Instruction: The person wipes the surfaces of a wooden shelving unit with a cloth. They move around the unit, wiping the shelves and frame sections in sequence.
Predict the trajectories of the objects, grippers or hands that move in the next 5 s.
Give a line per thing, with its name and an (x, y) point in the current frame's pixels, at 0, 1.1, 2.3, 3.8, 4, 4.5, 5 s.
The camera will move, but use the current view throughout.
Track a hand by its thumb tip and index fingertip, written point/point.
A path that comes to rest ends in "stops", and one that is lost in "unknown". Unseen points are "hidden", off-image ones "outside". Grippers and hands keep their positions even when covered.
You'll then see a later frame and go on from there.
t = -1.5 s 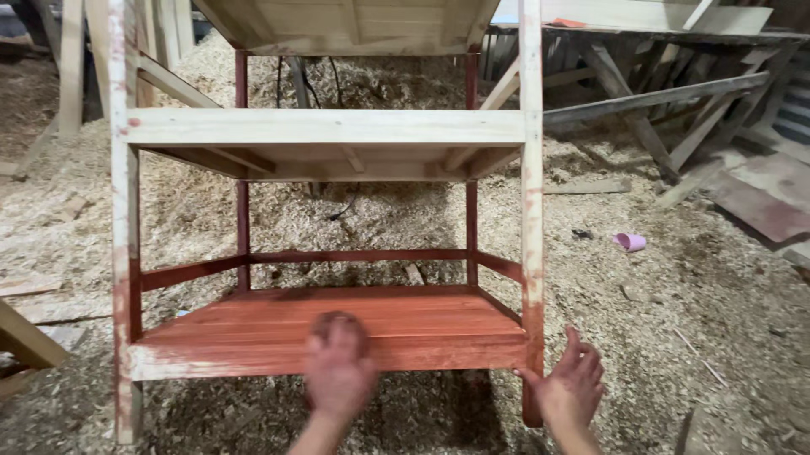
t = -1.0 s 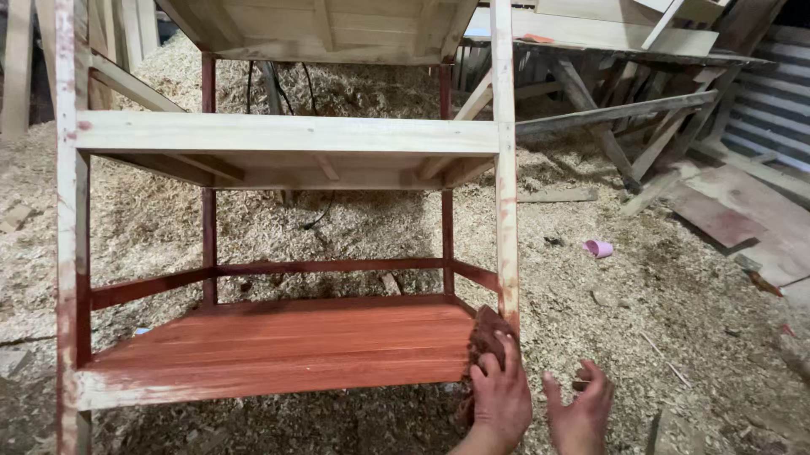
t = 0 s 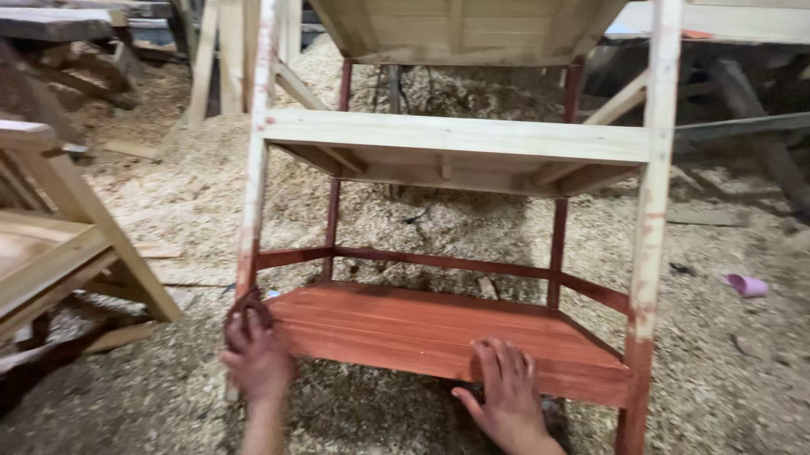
reddish-brown stained cloth: (248, 321) (255, 342) (573, 385) (345, 356) (463, 373) (643, 420) (474, 451)
left hand: (271, 333)/(251, 310) (281, 344)/(257, 331) (609, 432)/(603, 397) (375, 382)/(363, 371) (492, 409)/(480, 378) outside outside
right hand: (458, 392)/(477, 340) (372, 366)/(359, 306) (636, 428)/(663, 397) (534, 425)/(544, 397) (580, 440)/(593, 413) outside/(702, 454) outside/(688, 433)

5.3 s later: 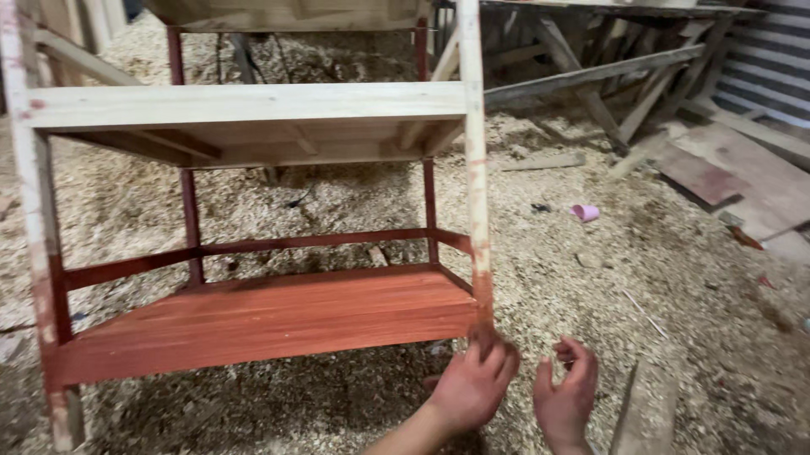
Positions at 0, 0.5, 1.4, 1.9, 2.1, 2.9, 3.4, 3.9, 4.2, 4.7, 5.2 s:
reddish-brown stained cloth: (481, 351) (481, 411) outside outside outside (45, 357) (56, 445) (60, 402) outside (154, 440) (126, 419)
left hand: (495, 382)/(504, 349) (502, 424)/(499, 394) (331, 427)/(340, 412) outside outside (66, 395)/(64, 351) outside/(75, 436) (80, 439)/(74, 398) outside (58, 361)/(76, 352) outside
right hand: (544, 360)/(564, 339) (582, 366)/(602, 348) (395, 381)/(396, 372) (270, 411)/(268, 393) (204, 430)/(202, 402) (171, 359)/(138, 305) (180, 352)/(148, 304) (135, 437)/(131, 414) (153, 424)/(153, 439) (155, 404)/(167, 399) (98, 396)/(107, 394)

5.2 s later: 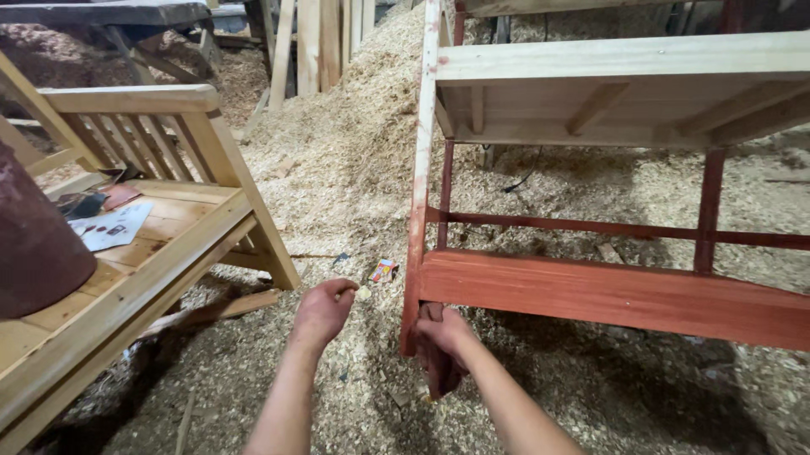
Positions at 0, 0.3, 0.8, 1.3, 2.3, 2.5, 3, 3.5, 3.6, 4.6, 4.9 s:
reddish-brown stained cloth: (437, 354) (442, 349) (446, 371) (434, 369) (422, 377) (416, 418) (422, 366) (424, 392) (413, 372) (418, 285) (412, 355)
left hand: (352, 293)/(353, 288) (393, 278)/(398, 265) (419, 253)/(402, 246) (422, 262)/(406, 266) (423, 262)/(412, 270) (421, 263)/(411, 270) (420, 262)/(412, 270) (413, 342)/(392, 322) (423, 390)/(406, 326) (420, 297)/(414, 263) (414, 382)/(415, 342)
right hand: (419, 327)/(419, 328) (421, 337)/(424, 330) (442, 366)/(438, 355) (406, 338)/(421, 316) (420, 391)/(427, 378) (424, 417)/(411, 400) (414, 376)/(418, 355) (434, 385)/(429, 370) (430, 365)/(419, 353) (487, 333)/(490, 296) (485, 336)/(495, 309)

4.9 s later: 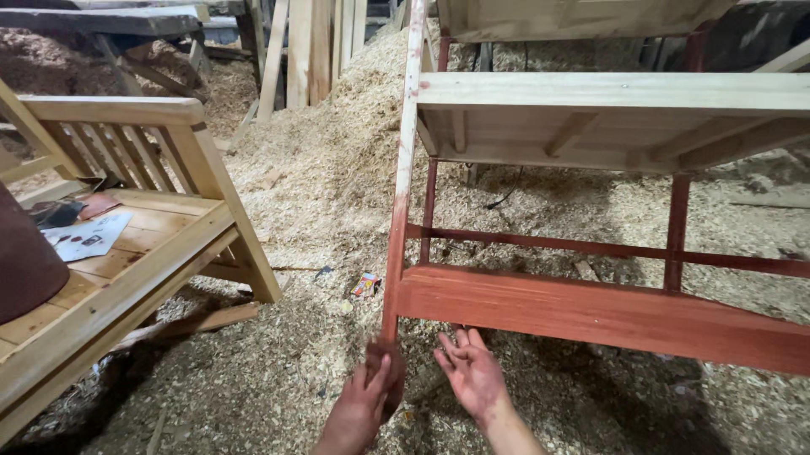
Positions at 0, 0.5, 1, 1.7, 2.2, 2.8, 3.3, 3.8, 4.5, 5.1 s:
reddish-brown stained cloth: (386, 370) (341, 287) (391, 213) (448, 178) (433, 179) (418, 179) (417, 176) (452, 173) (419, 168) (449, 183)
left hand: (387, 398)/(389, 358) (339, 305)/(344, 272) (388, 224)/(394, 195) (460, 202)/(445, 147) (394, 149)/(384, 137) (404, 143)/(409, 100) (393, 148)/(413, 116) (409, 149)/(413, 110) (401, 154)/(412, 115) (408, 152)/(412, 112)
right hand: (457, 352)/(468, 325) (402, 323)/(392, 317) (443, 260)/(434, 261) (464, 156)/(443, 165) (457, 146)/(444, 151) (412, 127)/(417, 140) (419, 118)/(422, 120) (476, 141)/(462, 151) (413, 123)/(415, 130) (466, 135)/(453, 142)

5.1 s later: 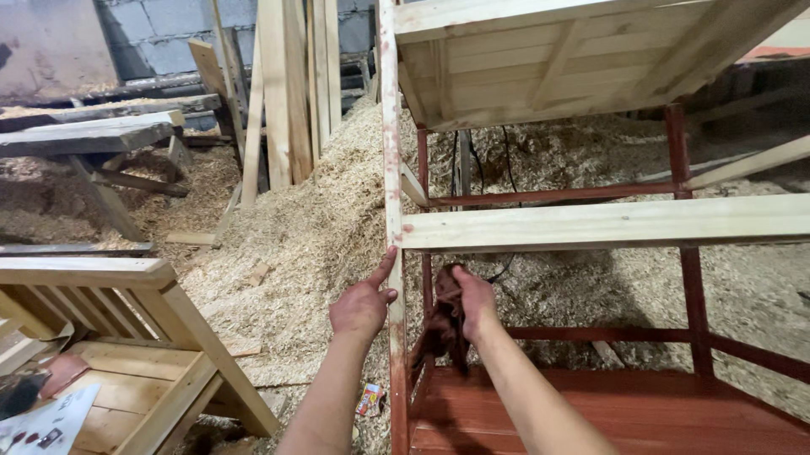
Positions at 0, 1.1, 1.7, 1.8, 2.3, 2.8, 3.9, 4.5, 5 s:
reddish-brown stained cloth: (444, 318) (420, 408) (408, 298) (408, 301) (420, 433) (400, 408) (448, 431) (743, 450) (601, 451)
left hand: (395, 293)/(395, 249) (394, 291)/(395, 252) (367, 310)/(368, 279) (357, 320)/(360, 290) (367, 354)/(371, 336) (340, 379)/(339, 366) (449, 441)/(444, 420) outside outside
right hand: (456, 263)/(443, 270) (402, 369)/(404, 361) (401, 260)/(404, 268) (401, 275)/(404, 276) (400, 392)/(408, 399) (413, 329)/(398, 347) outside outside outside

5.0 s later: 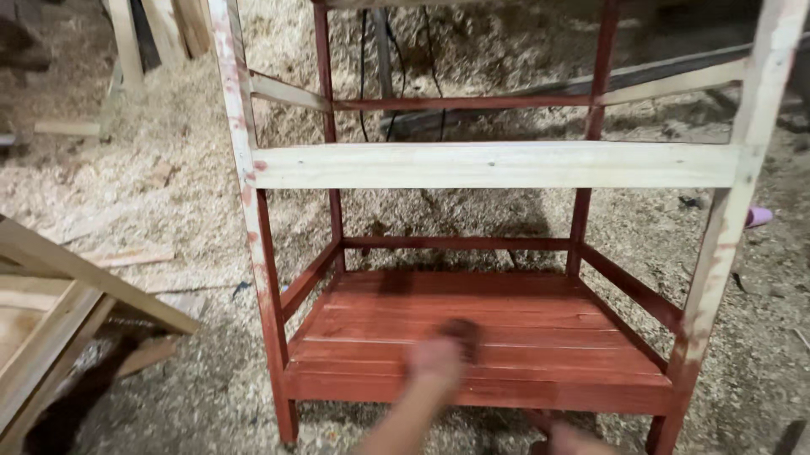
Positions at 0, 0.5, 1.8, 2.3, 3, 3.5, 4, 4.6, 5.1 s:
reddish-brown stained cloth: (456, 340) (333, 333) (333, 347) (371, 405) (369, 406) (534, 374) (682, 282) (677, 267) (691, 287)
left hand: (456, 358)/(449, 361) (361, 348)/(354, 352) (337, 349)/(327, 355) (363, 406)/(366, 380) (388, 391)/(386, 379) (547, 369)/(527, 351) (692, 245)/(657, 258) (682, 271)/(665, 236) (679, 259)/(662, 269)
right hand: (532, 448)/(533, 401) outside/(568, 404) outside/(584, 430) (440, 418)/(437, 396) (379, 378)/(381, 376) (665, 373)/(647, 374) (695, 251)/(711, 251) stops

